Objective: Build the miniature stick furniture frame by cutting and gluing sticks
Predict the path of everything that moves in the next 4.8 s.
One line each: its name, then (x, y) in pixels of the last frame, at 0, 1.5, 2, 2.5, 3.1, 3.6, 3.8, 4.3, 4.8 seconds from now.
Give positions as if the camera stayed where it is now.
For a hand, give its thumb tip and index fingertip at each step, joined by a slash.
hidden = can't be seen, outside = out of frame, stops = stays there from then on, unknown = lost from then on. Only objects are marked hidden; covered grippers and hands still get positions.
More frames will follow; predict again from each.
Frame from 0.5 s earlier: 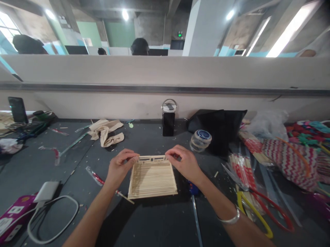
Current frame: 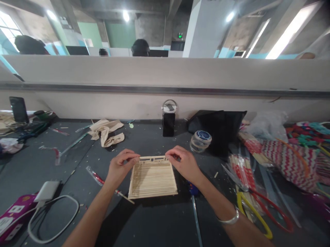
scissors with red and yellow handles: (250, 198) (251, 197) (218, 242) (207, 229) (215, 220) (209, 231) (202, 235) (202, 233) (194, 218)
short wooden stick: (153, 157) (167, 216) (188, 223) (172, 212) (155, 201) (170, 216) hidden hidden hidden
left hand: (138, 158)/(140, 158) (172, 213)/(179, 217) (203, 238)/outside (191, 234)/(192, 234) (162, 207)/(159, 198) (172, 227)/(182, 215) (176, 234)/(188, 231) (181, 240)/(189, 238) (173, 219)/(178, 225)
right hand: (168, 156)/(166, 158) (256, 205)/(255, 189) outside/(205, 227) (217, 242)/(191, 216) (194, 224)/(192, 204) (194, 230)/(191, 209) (196, 241)/(189, 219) (193, 244)/(186, 217) (196, 221)/(182, 208)

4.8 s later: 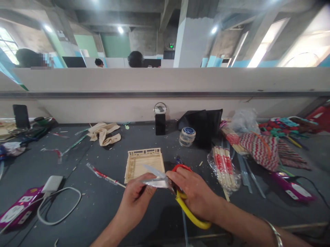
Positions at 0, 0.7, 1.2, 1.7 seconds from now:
scissors with red and yellow handles: (176, 189) (177, 192) (178, 196) (179, 197)
left hand: (156, 182)/(160, 187) (156, 185)/(160, 190) (156, 189)/(158, 197) (157, 190)/(160, 198)
right hand: (177, 191)/(166, 181) (177, 193)/(169, 186) (176, 197)/(171, 194) (183, 200)/(171, 192)

